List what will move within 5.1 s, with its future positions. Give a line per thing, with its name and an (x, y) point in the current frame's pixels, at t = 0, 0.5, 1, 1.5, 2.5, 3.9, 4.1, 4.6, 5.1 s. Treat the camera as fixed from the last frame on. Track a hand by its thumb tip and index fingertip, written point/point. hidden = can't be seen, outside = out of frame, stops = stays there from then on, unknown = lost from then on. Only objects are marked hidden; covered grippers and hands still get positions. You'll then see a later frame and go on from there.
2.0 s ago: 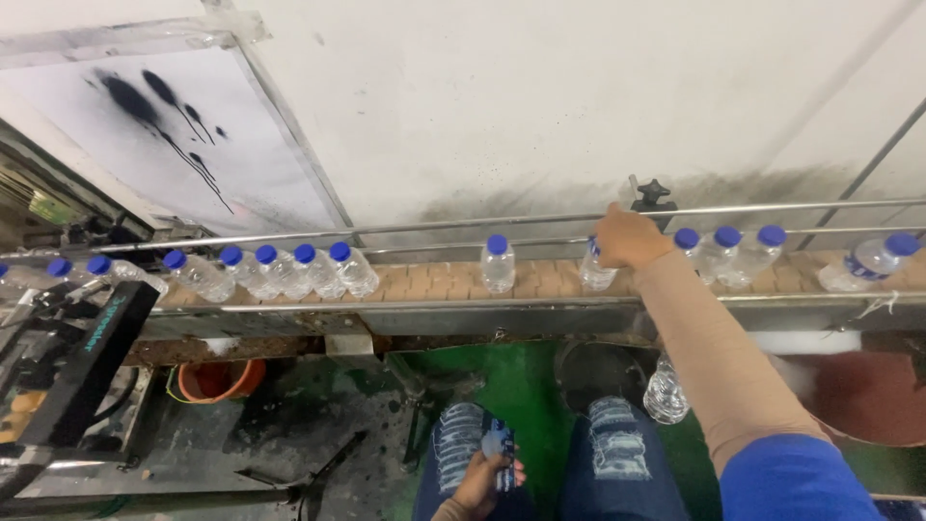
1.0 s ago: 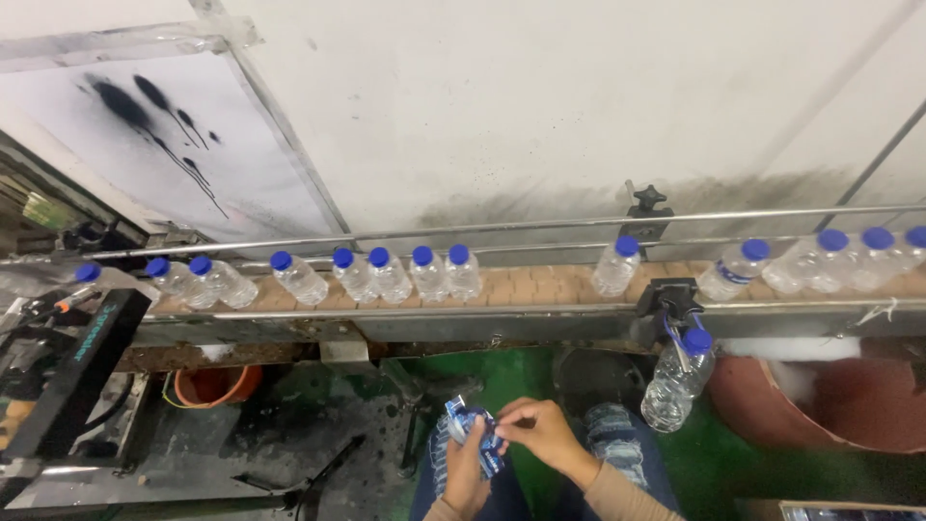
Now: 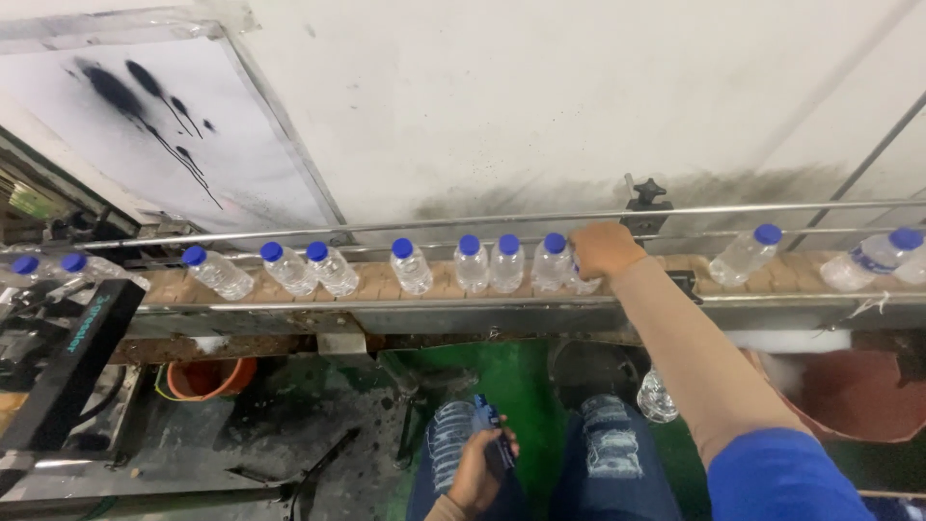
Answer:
stack of blue bottle labels: (491, 428) (470, 426) (489, 433) (499, 428) (484, 430) (480, 424) (484, 423) (472, 421) (520, 465)
blue bottle label sleeve: (577, 263) (755, 268) (755, 268) (755, 268) (755, 268) hidden hidden hidden hidden
blue bottle label sleeve: hidden (494, 423) (553, 252) (581, 265) (723, 264) (723, 264) hidden hidden hidden
blue bottle label sleeve: hidden hidden hidden hidden (578, 233) (769, 259) stops
blue bottle label sleeve: hidden hidden hidden hidden hidden (540, 240) (554, 256) (740, 267) (740, 267)
left hand: (499, 430)/(505, 420) (499, 422)/(488, 412) (504, 427)/(505, 423) (510, 437)/(513, 424) (499, 427)/(503, 433) (494, 422)/(495, 422) (494, 425)/(500, 415) (501, 421)/(489, 411) (534, 476)/(543, 476)
right hand: (588, 266)/(577, 254) (498, 426)/(497, 401) (536, 270)/(541, 277) (587, 282)/(593, 268) (588, 246)/(582, 234) (536, 250)/(534, 232) (568, 262)/(552, 243) (503, 412)/(499, 372) (572, 269)/(577, 275)

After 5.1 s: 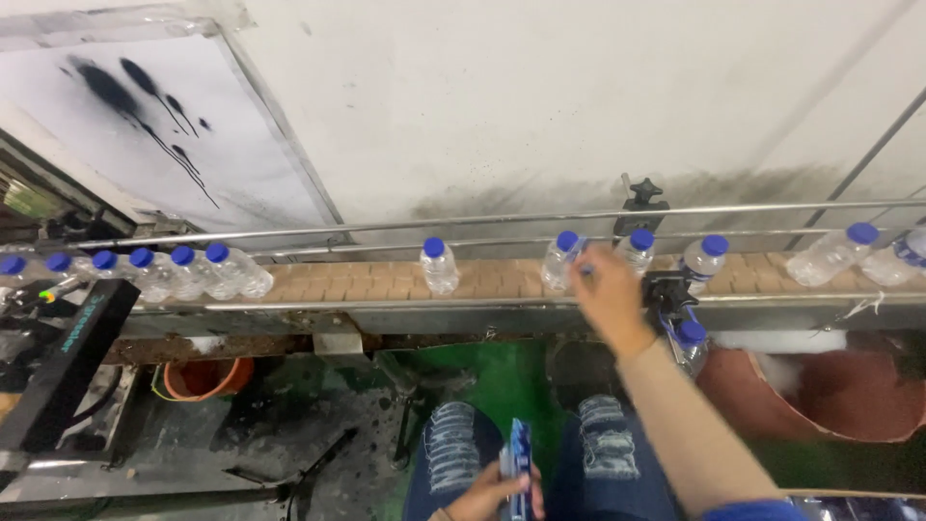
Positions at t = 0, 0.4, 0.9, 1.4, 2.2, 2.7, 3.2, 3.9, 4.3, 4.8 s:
stack of blue bottle labels: (517, 463) (528, 480) (532, 474) (519, 473) (487, 441) (491, 446) (495, 439) (481, 439) (493, 449) (474, 429)
blue bottle label sleeve: (583, 260) (610, 257) (689, 253) (689, 253) (689, 253) hidden hidden hidden hidden hidden
blue bottle label sleeve: hidden hidden hidden hidden (500, 419) (516, 266) (578, 265) (709, 265) stops
blue bottle label sleeve: hidden hidden hidden hidden hidden hidden hidden (549, 268) (580, 256) (847, 256)
left hand: (530, 475)/(539, 474) (545, 495)/(546, 501) (545, 500)/(549, 497) (541, 478)/(536, 493) (496, 431)/(499, 425) (507, 450)/(509, 442) (518, 452)/(508, 436) (493, 428)/(496, 429) (500, 444)/(508, 434) (498, 436)/(480, 423)
right hand: (567, 267)/(572, 273) (619, 266)/(610, 252) (513, 431)/(498, 383) (516, 428)/(506, 398) (509, 400)/(499, 410) (521, 264)/(502, 226) (558, 295)/(551, 241) (534, 283)/(538, 287) (591, 267)/(577, 249) (508, 386)/(504, 347)

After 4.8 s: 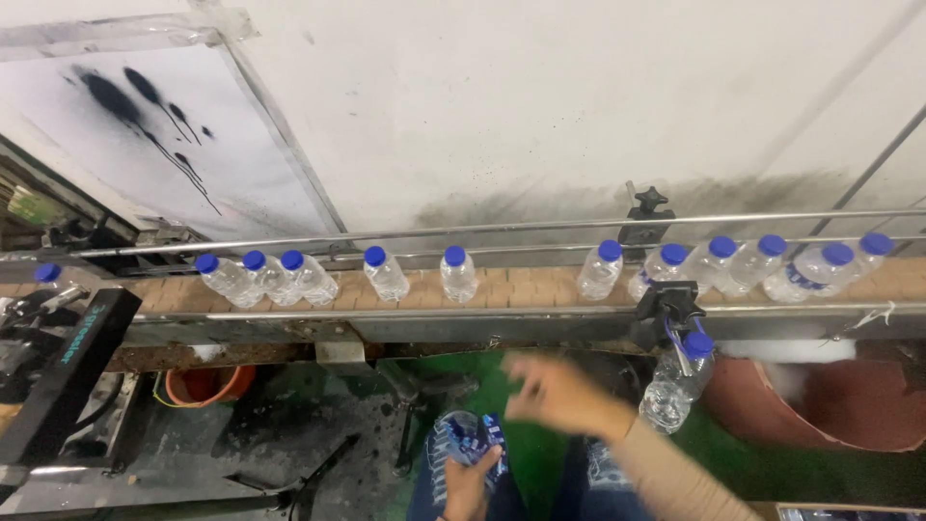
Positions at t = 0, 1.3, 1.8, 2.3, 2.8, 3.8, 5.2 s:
stack of blue bottle labels: (475, 440) (481, 454) (494, 458) (482, 448) (487, 449) (474, 446) (497, 456)
blue bottle label sleeve: hidden (550, 262) (601, 270) (678, 275) (678, 275) (678, 275) hidden
blue bottle label sleeve: hidden hidden hidden hidden (519, 374) outside outside
left hand: (499, 447)/(480, 433) (500, 449)/(497, 441) (504, 459)/(511, 447) (506, 448)/(498, 440) (505, 447)/(502, 436) (500, 443)/(484, 444) (511, 452)/(516, 447)
right hand: (510, 399)/(505, 359) (540, 273)/(535, 273) (614, 270)/(618, 269) (524, 397)/(524, 384) (528, 376)/(527, 383) (582, 312)/(562, 295) (534, 421)/(524, 398)

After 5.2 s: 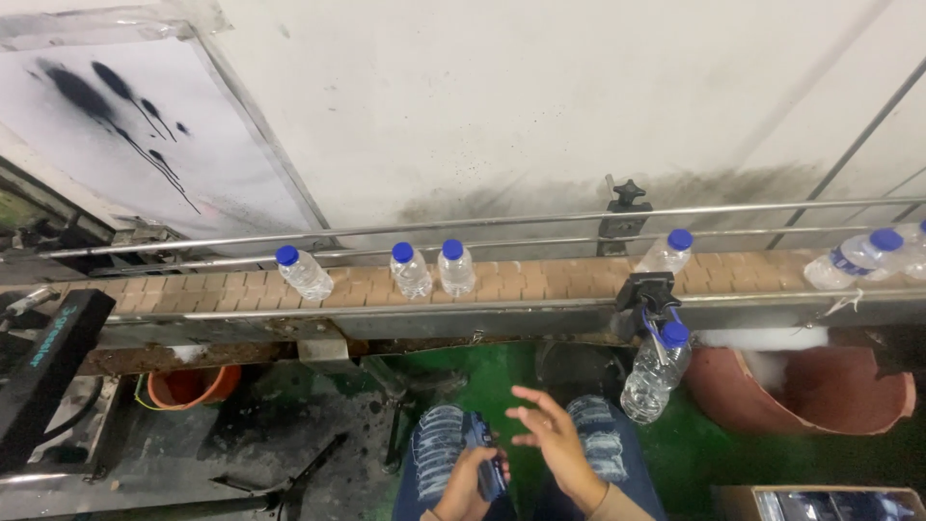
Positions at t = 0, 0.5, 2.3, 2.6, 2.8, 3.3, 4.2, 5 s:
stack of blue bottle labels: (483, 450) (473, 442) hidden hidden hidden (512, 468) (499, 453) (498, 461)
blue bottle label sleeve: hidden (494, 442) (727, 268) (727, 268) (727, 268) (727, 268) hidden hidden
right hand: (518, 414)/(509, 392) (501, 455)/(503, 443) (501, 441)/(496, 408) (502, 460)/(493, 441) unknown

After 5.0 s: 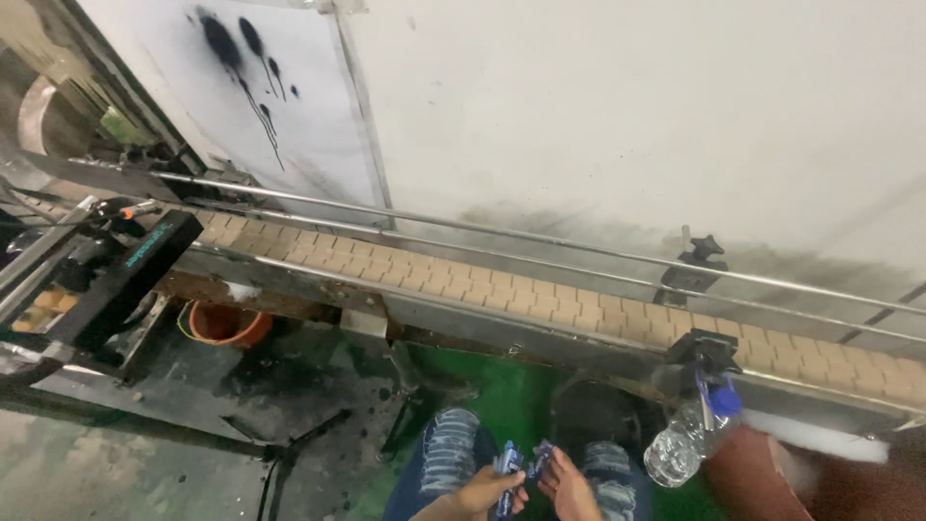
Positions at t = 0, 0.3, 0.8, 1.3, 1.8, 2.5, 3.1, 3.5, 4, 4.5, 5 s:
right hand: (560, 446)/(554, 448) (530, 461)/(525, 448) stops

